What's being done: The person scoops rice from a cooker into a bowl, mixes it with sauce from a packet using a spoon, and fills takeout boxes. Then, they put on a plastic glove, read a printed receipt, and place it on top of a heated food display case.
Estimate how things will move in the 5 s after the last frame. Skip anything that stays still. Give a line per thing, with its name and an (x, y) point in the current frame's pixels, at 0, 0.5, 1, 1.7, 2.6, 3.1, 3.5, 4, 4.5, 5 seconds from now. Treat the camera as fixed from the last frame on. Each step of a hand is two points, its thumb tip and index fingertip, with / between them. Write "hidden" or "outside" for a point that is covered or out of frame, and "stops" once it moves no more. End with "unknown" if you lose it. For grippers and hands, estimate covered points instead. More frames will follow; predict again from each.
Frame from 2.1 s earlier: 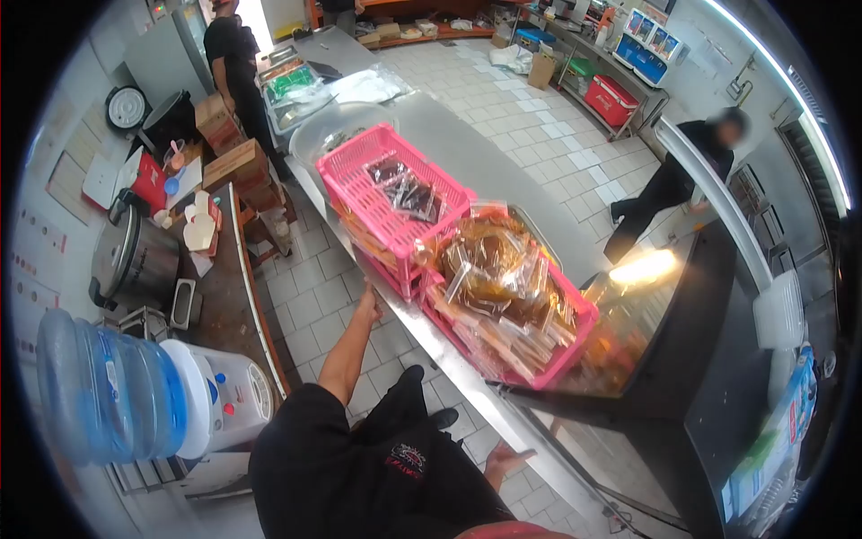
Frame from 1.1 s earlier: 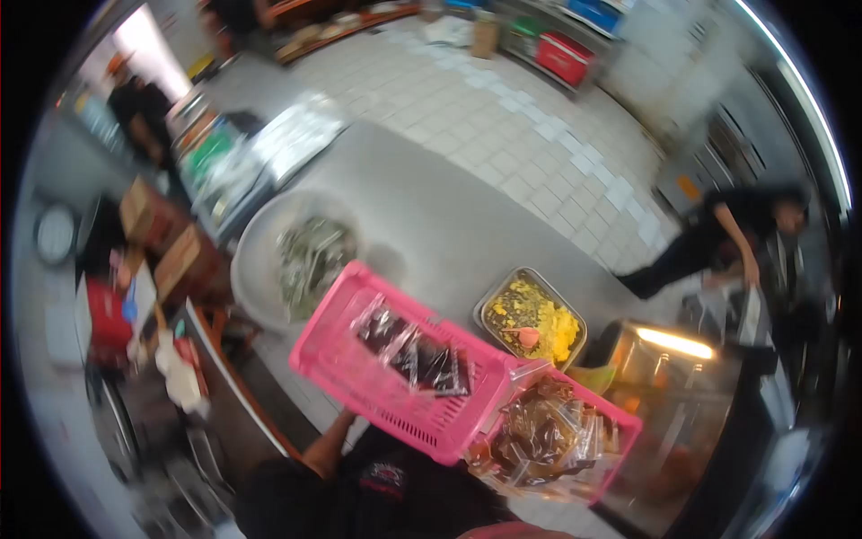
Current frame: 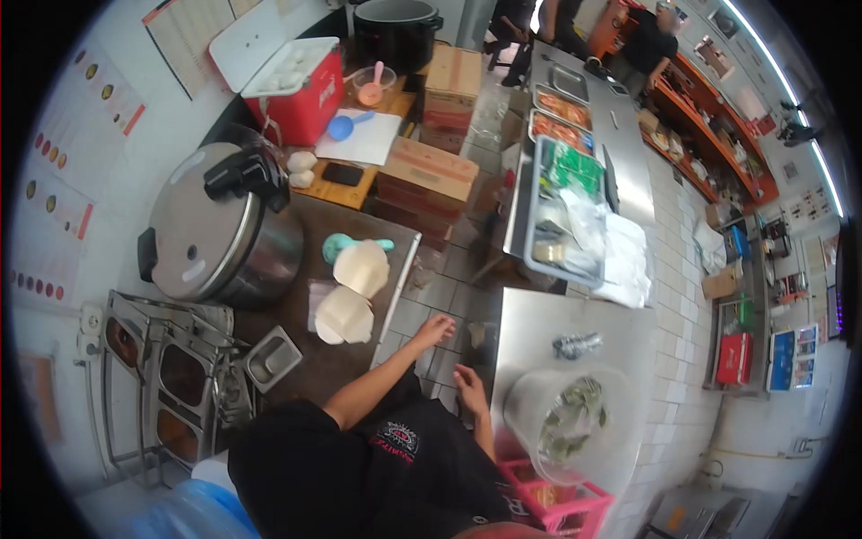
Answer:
silver rice cooker lid: (202, 220) (202, 220) (202, 220) (197, 211) (89, 248) (85, 265) (94, 277) stops
left hand: (450, 320)/(454, 323) (436, 274)/(443, 269) (291, 183)/(268, 186) (254, 134)/(213, 144) unknown
right hand: (454, 373)/(455, 366) (445, 320)/(444, 324) (444, 259)/(445, 262) (435, 241)/(436, 244) (441, 261)/(442, 264) (443, 299)/(445, 302) (344, 372)/(352, 369) (320, 518)/(320, 510) (362, 403)/(368, 398) (341, 303)/(345, 290)

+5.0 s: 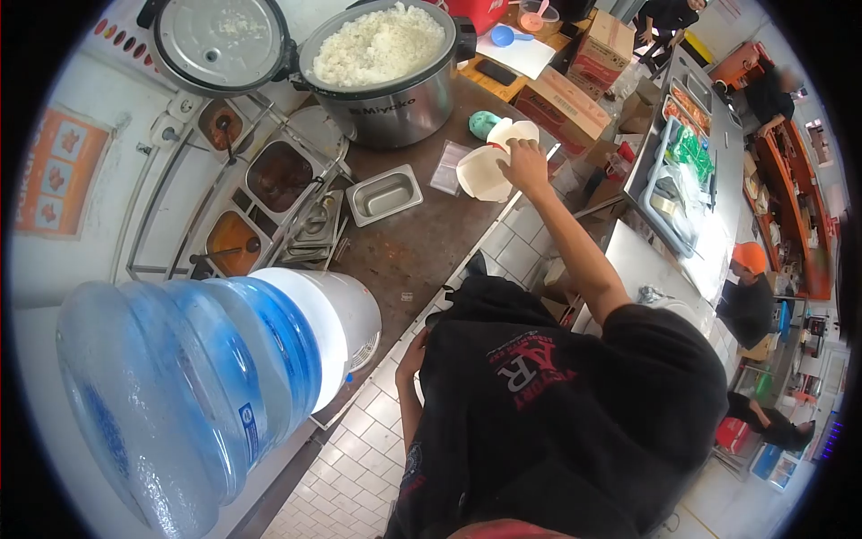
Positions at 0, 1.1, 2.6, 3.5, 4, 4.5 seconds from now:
red and white takeout box: (485, 174) (488, 188) (486, 190) (486, 190) (479, 187) (425, 311)
red and white takeout box: (516, 137) (520, 159) (521, 160) (521, 160) (518, 160) (471, 273)
clear plastic bowl: (537, 18) (537, 18) (543, 46) (513, 91) (561, 99) (524, 141)
pink scoop: (533, 20) (533, 20) (544, 51) (516, 97) (562, 111) (529, 150)
left hand: (438, 340)/(439, 327) (379, 152)/(440, 37) (559, 134)/(558, 151) (473, 182)/(454, 190) (504, 171)/(492, 173) (451, 285)/(444, 286)
right hand: (503, 152)/(511, 142) (518, 133)/(519, 126) (570, 46)/(564, 49) (551, 74)/(545, 79) (591, 100)/(587, 105) (555, 131)/(554, 135)

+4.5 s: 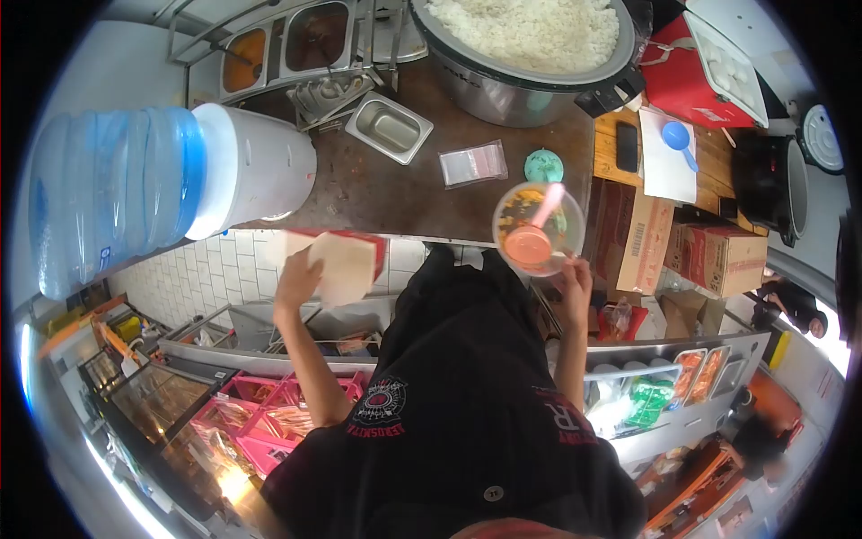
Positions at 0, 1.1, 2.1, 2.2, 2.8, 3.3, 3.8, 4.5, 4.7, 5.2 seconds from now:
red and white takeout box: (296, 252) (546, 205) (510, 199) (513, 197) (534, 198) stops
red and white takeout box: (346, 267) (588, 279) (571, 211) (574, 215) (597, 210) stops
clear plastic bowl: (537, 229) hidden (455, 210) stops
pink scoop: (531, 240) hidden (454, 222) stops
teal scoop: (544, 167) (628, 183) (538, 149) stops
blue scoop: (676, 136) (676, 136) (676, 136) (674, 136) (689, 120) outside (484, 26) (562, 5) (545, 28) (523, 48)
left hand: (320, 261)/(322, 252) (570, 255)/(580, 240) (566, 213)/(542, 187) (568, 211)/(543, 185) (590, 205)/(564, 193) (477, 86)/(466, 80) (489, 98)/(482, 87) (487, 97)/(485, 84) (489, 97)/(488, 83) (490, 94)/(489, 79)
right hand: (568, 259)/(565, 259) (635, 216)/(638, 211) (685, 162)/(692, 158) (687, 161)/(699, 151) (689, 140)/(689, 139) outside (523, 22)/(525, 15) (608, 10)/(608, 1) (581, 33)/(591, 29) (554, 43)/(553, 39)

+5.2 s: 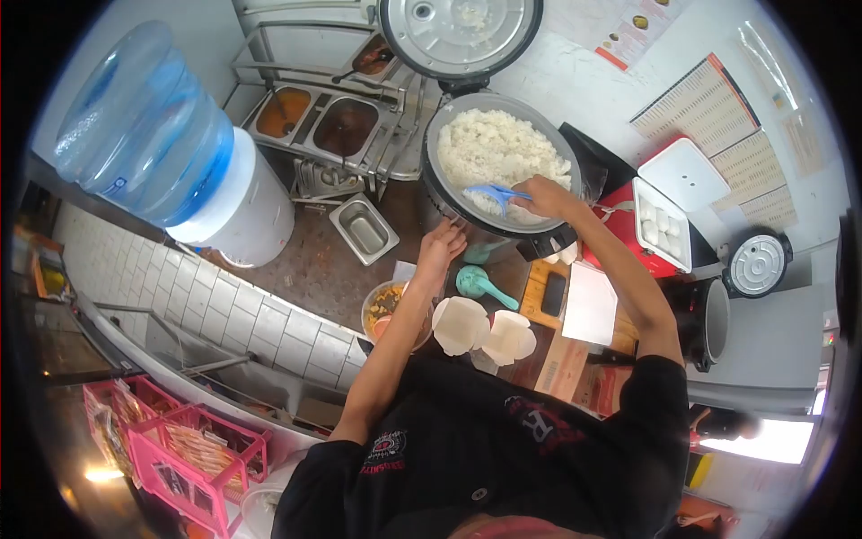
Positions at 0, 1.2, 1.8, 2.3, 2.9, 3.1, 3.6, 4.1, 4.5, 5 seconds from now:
pink scoop: (382, 326) (382, 326) (382, 326) (395, 326) (388, 307) (388, 312) (390, 305) stops
blue scoop: (490, 197) (485, 195) (497, 179) (518, 220) (409, 320) (424, 313) (553, 190) (529, 200) (492, 193) (529, 168)
left hand: (455, 227)/(458, 215) (454, 231)/(452, 220) (406, 244)/(408, 237) (409, 304)/(407, 289) (388, 299)/(385, 286) (388, 299)/(385, 286) (381, 282)/(373, 256) (365, 285)/(369, 295) (364, 284)/(368, 293) (362, 287)/(364, 283)
right hand: (514, 199)/(515, 195) (513, 201)/(518, 198) (530, 185)/(531, 192) (544, 244)/(535, 250) (416, 354)/(434, 337) (427, 353)/(445, 337) (576, 229)/(583, 219) (555, 201)/(559, 199) (518, 191)/(530, 189) (555, 186)/(555, 198)

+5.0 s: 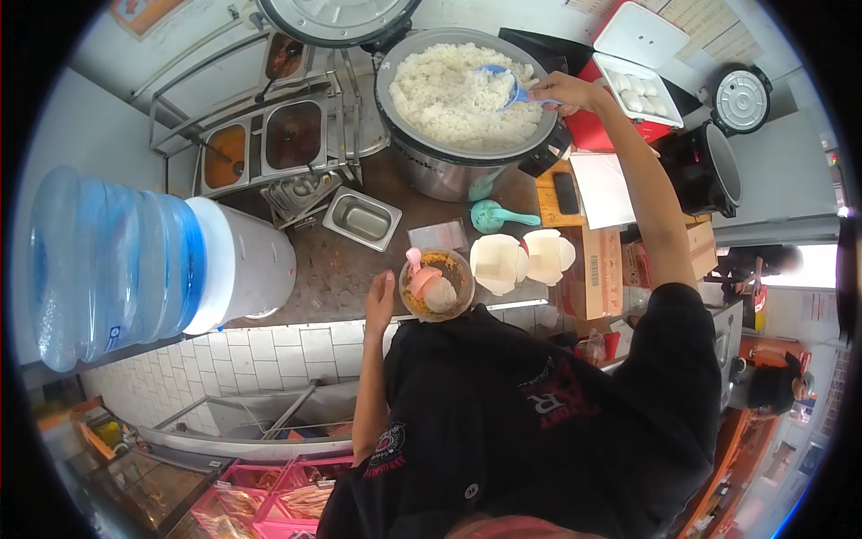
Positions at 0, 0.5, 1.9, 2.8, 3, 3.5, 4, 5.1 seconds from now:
blue scoop: (496, 88) (486, 130) (447, 274) (584, 200) (585, 186) (600, 166) stops
left hand: (391, 276)/(389, 270) (418, 270)/(409, 256) (420, 285)/(415, 268) (373, 261)/(368, 247) (358, 258)/(355, 244) (410, 295)/(400, 296) (531, 340)/(524, 342) (596, 323)/(591, 324)
right hand: (531, 95)/(535, 107) (517, 123)/(516, 113) (472, 301)/(472, 274) (600, 230)/(601, 230) (588, 212)/(582, 214) (602, 189)/(606, 199) (611, 315)/(609, 313) (695, 366)/(695, 368)

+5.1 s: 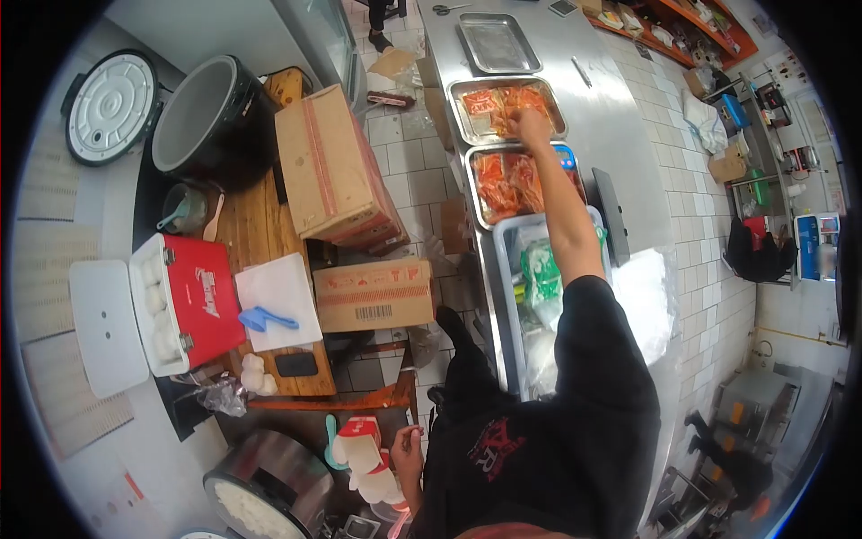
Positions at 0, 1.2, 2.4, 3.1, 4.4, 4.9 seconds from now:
orange sauce packet: hidden (376, 230) (403, 520) (403, 521) (412, 520) (409, 511)
left hand: (416, 431)/(418, 428) (381, 448)/(377, 441) (407, 528)/(409, 521) (412, 526)/(408, 520) (419, 523)/(417, 516) (408, 519)/(413, 509)
right hand: (510, 121)/(514, 118) (379, 204)/(382, 201) (411, 524)/(409, 517) (412, 524)/(407, 516) (413, 524)/(417, 516) (407, 512)/(413, 506)

